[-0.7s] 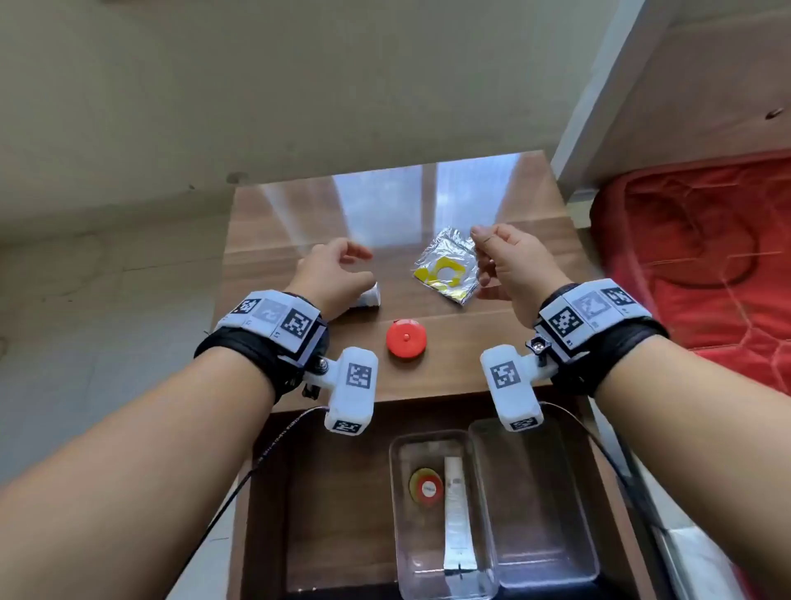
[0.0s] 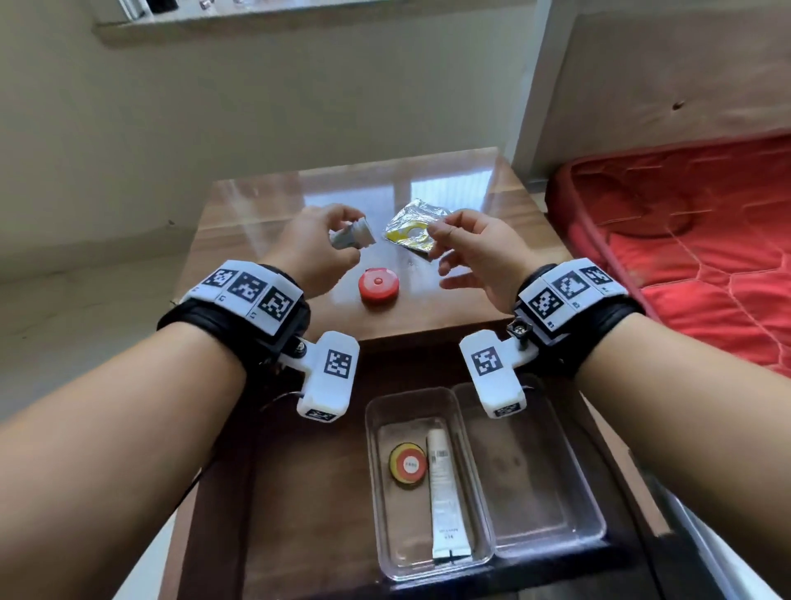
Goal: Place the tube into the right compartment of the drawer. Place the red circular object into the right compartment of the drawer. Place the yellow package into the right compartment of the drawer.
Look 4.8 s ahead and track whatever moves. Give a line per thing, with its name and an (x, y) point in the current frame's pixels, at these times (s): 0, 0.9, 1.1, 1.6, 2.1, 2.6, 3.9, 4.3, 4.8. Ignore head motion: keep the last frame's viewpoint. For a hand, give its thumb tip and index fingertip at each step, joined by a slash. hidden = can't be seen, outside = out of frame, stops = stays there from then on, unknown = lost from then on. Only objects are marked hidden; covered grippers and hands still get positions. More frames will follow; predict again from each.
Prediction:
small white and green tube: (352, 234) (472, 435) (504, 454) (528, 484) (552, 524) stops
red round container: (378, 286) (378, 286) (378, 286) (378, 286) (379, 287) (379, 283) (506, 439) (499, 453) (491, 469)
left hand: (353, 249)/(363, 217) (483, 353)/(456, 318) (456, 337)/(440, 322) (425, 328)/(423, 320) (385, 300)/(364, 271) (395, 296)/(371, 260) (418, 288)/(414, 289) (429, 272)/(424, 268) (455, 283)/(431, 238)
right hand: (425, 225)/(434, 233) (456, 336)/(473, 321) (467, 370)/(486, 356) (490, 433)/(513, 420) (465, 394)/(489, 403) (455, 333)/(450, 347) (497, 441)/(517, 444) (507, 453)/(520, 435) (479, 388)/(489, 397)

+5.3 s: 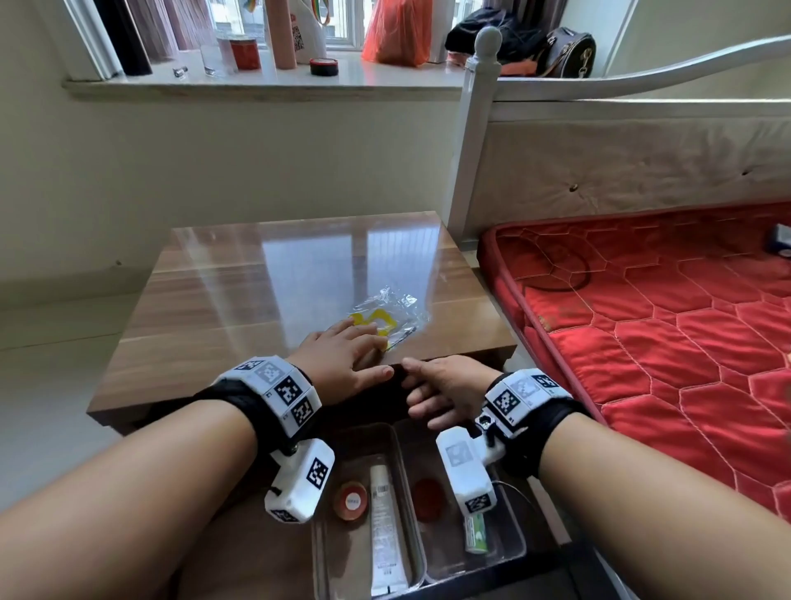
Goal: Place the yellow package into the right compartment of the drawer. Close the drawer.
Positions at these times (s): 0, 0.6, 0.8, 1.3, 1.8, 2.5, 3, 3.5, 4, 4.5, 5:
yellow and silver foil packet: (391, 318) (410, 417) (437, 481) outside outside outside outside outside hidden hidden hidden
wooden drawer with black front: (346, 520) (346, 520) (346, 520) (346, 520) (332, 529) (334, 519) (334, 473) (332, 442) (333, 429) (333, 413) (334, 412)
left hand: (394, 370)/(389, 337) (400, 456)/(399, 407) (388, 468)/(388, 428) (380, 516)/(378, 474) outside outside (295, 536)/(298, 516) (291, 463)/(263, 372) (290, 435)/(267, 374) (288, 404)/(262, 374) (285, 403)/(266, 377)
right hand: (400, 359)/(401, 386) (413, 380)/(429, 385) (444, 417)/(452, 421) (439, 452)/(447, 438) outside/(427, 580) outside/(442, 572) (421, 508)/(417, 485) (405, 448)/(418, 352) (401, 420)/(421, 353) (393, 391)/(425, 359) (395, 397)/(423, 357)

